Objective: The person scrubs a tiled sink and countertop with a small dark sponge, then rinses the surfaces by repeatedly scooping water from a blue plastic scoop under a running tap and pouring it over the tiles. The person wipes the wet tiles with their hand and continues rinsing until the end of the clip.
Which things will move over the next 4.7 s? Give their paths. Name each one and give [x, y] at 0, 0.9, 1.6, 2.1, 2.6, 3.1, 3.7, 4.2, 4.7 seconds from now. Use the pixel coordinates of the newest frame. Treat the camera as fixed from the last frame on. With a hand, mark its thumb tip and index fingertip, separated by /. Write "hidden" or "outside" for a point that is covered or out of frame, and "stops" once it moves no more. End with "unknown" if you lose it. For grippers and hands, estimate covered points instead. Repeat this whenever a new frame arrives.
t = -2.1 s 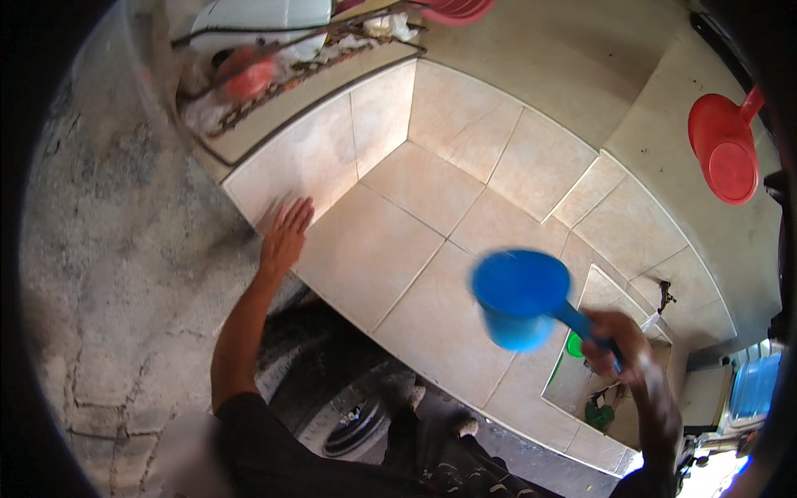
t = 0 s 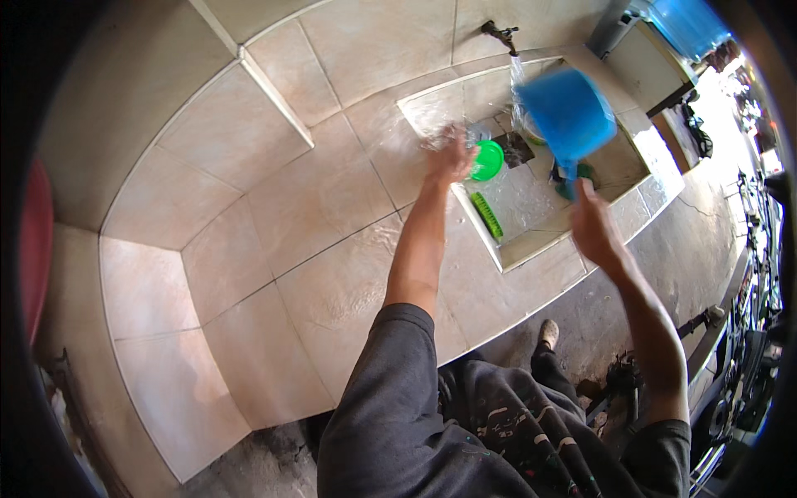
blue plastic scoop: [568, 115] [514, 90] [507, 81] [495, 84] [504, 88] [521, 85] [524, 91] [531, 82] [533, 86]
left hand: [475, 146]/[455, 124] [442, 236]/[408, 228] [438, 305]/[402, 308] [496, 262]/[475, 242] [301, 368]/[280, 387] [327, 185]/[297, 189] [281, 226]/[258, 233] [433, 114]/[426, 92] [364, 126]/[333, 125]
right hand: [572, 211]/[572, 191] [526, 105]/[527, 114] [527, 95]/[529, 105] [507, 94]/[510, 105] [525, 99]/[527, 109] [546, 105]/[544, 113] [544, 113]/[543, 118] [553, 105]/[557, 112] [560, 111]/[563, 117]

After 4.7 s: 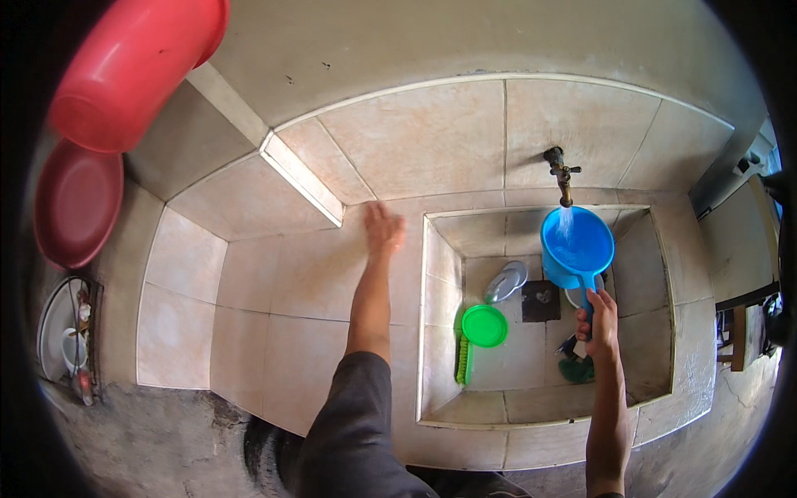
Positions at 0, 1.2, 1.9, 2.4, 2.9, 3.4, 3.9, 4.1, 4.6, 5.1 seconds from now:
blue plastic scoop: [577, 248] [557, 252] [568, 260] [562, 256] [561, 258] [545, 260] [560, 255] [563, 250] [565, 298] [205, 240]
left hand: [403, 218]/[379, 205] [292, 321]/[277, 305] [497, 323]/[496, 286] [312, 290]/[291, 278] [345, 308]/[328, 285] [466, 264]/[445, 238] [384, 232]/[357, 222] [475, 221]/[447, 197] [341, 333]/[327, 312] [212, 208]/[204, 213]
right hand: [593, 290]/[592, 300] [586, 286]/[582, 291] [599, 291]/[592, 307] [590, 292]/[583, 305] [577, 297]/[577, 304] [570, 297]/[570, 304] [581, 298]/[582, 305] [585, 298]/[585, 302] [601, 353]/[605, 357] [224, 195]/[211, 214]

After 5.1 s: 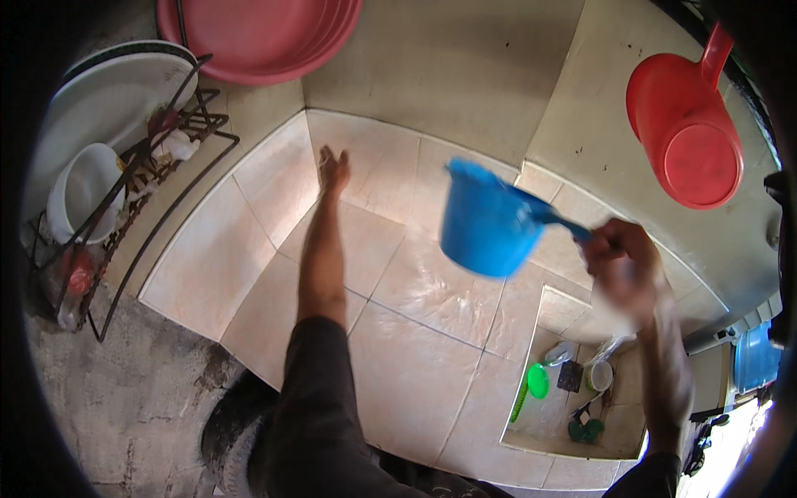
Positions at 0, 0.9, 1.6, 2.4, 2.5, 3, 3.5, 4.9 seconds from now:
blue plastic scoop: [492, 222] [591, 362] [463, 242] [580, 467] [576, 488] outside outside [633, 484]
left hand: [346, 152]/[324, 147] [350, 255]/[355, 232] [347, 255]/[335, 236] [301, 348]/[301, 333] [269, 338]/[256, 318] [525, 435]/[517, 408] [286, 305]/[273, 287] [532, 299]/[528, 275]
right hand: [599, 233]/[610, 248] [640, 388]/[637, 390] [415, 281]/[417, 278] outside outside outside outside outside

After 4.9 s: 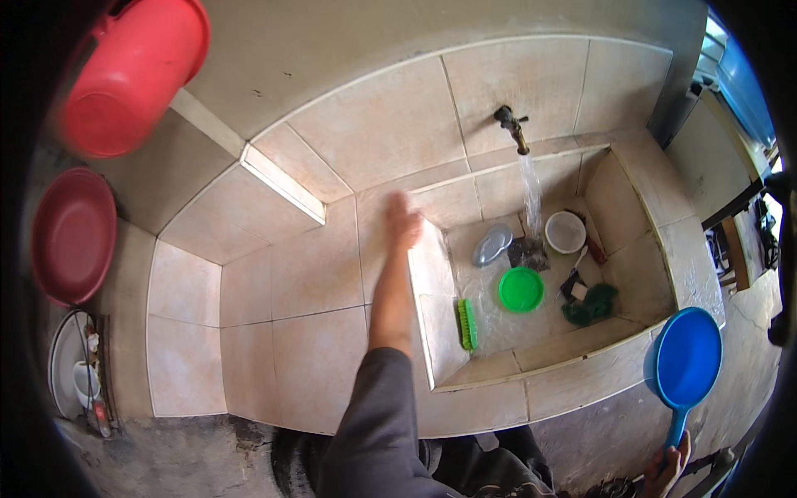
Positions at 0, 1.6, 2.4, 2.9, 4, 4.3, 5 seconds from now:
blue plastic scoop: [684, 359] [527, 214] [526, 176] [531, 186] [524, 200] [534, 199] [534, 186]
left hand: [420, 212]/[400, 195] [340, 224]/[338, 215] [299, 322]/[283, 303] [361, 296]/[339, 281] [447, 208]/[439, 184] [383, 248]/[368, 225] [408, 218]/[385, 200]
right hand: [676, 443]/[676, 437] [533, 239]/[533, 247] [548, 200]/[548, 210] [548, 199]/[549, 210] [533, 230]/[531, 237] [542, 223]/[540, 232] [553, 218]/[551, 225]

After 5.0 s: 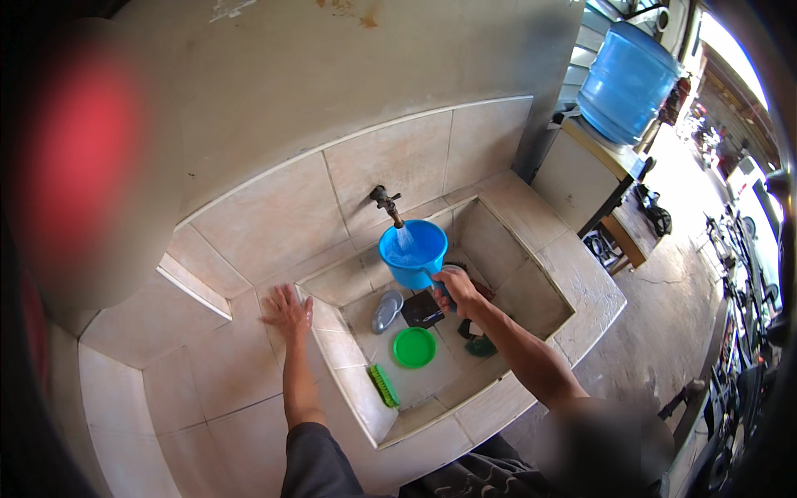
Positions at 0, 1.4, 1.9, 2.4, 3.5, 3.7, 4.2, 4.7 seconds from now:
blue plastic scoop: [413, 253] [494, 156] [561, 251] [498, 247] [477, 119] [458, 101] [450, 182] [409, 251]
left hand: [306, 302]/[282, 288] [395, 142]/[413, 136] [305, 215]/[328, 196] [414, 198]/[433, 189] [361, 189]/[367, 177] [344, 190]/[355, 175] [341, 227]/[358, 209] [343, 278]/[343, 251]
right hand: [436, 276]/[436, 282] [547, 157]/[548, 164] [607, 273]/[603, 275] [535, 287]/[531, 288] [482, 158]/[483, 162] [437, 147]/[440, 151] [494, 206]/[494, 215] [429, 280]/[429, 286]

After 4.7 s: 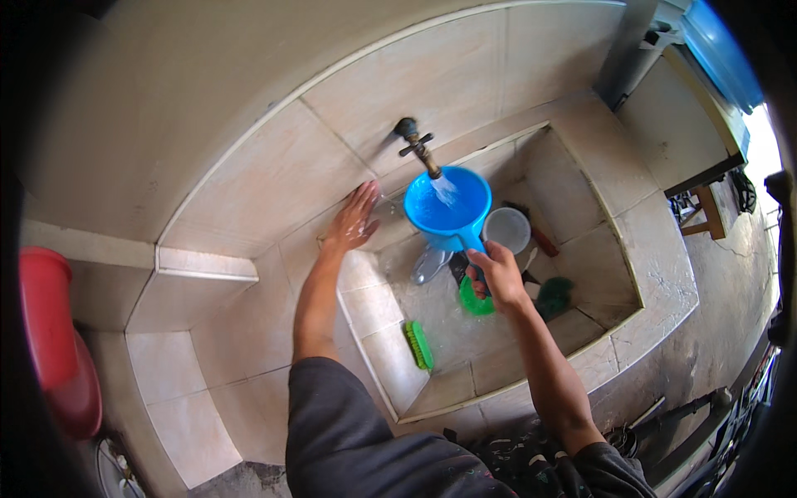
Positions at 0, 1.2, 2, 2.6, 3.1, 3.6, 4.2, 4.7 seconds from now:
blue plastic scoop: [448, 208] [448, 215] [459, 215] [458, 223] [540, 228] [683, 130] [731, 240] [707, 172]
left hand: [377, 221]/[376, 190] [285, 398]/[268, 403] [377, 415]/[348, 415] [413, 397]/[398, 376] [433, 383]/[414, 373] [507, 55]/[524, 34] [499, 118]/[509, 91] [566, 122]/[554, 96]
right hand: [472, 250]/[473, 255] [469, 250]/[472, 255] [480, 246]/[482, 248] [481, 259]/[480, 255] [582, 267]/[577, 264] [710, 141]/[712, 155] [756, 272]/[748, 274] [727, 219]/[724, 220]

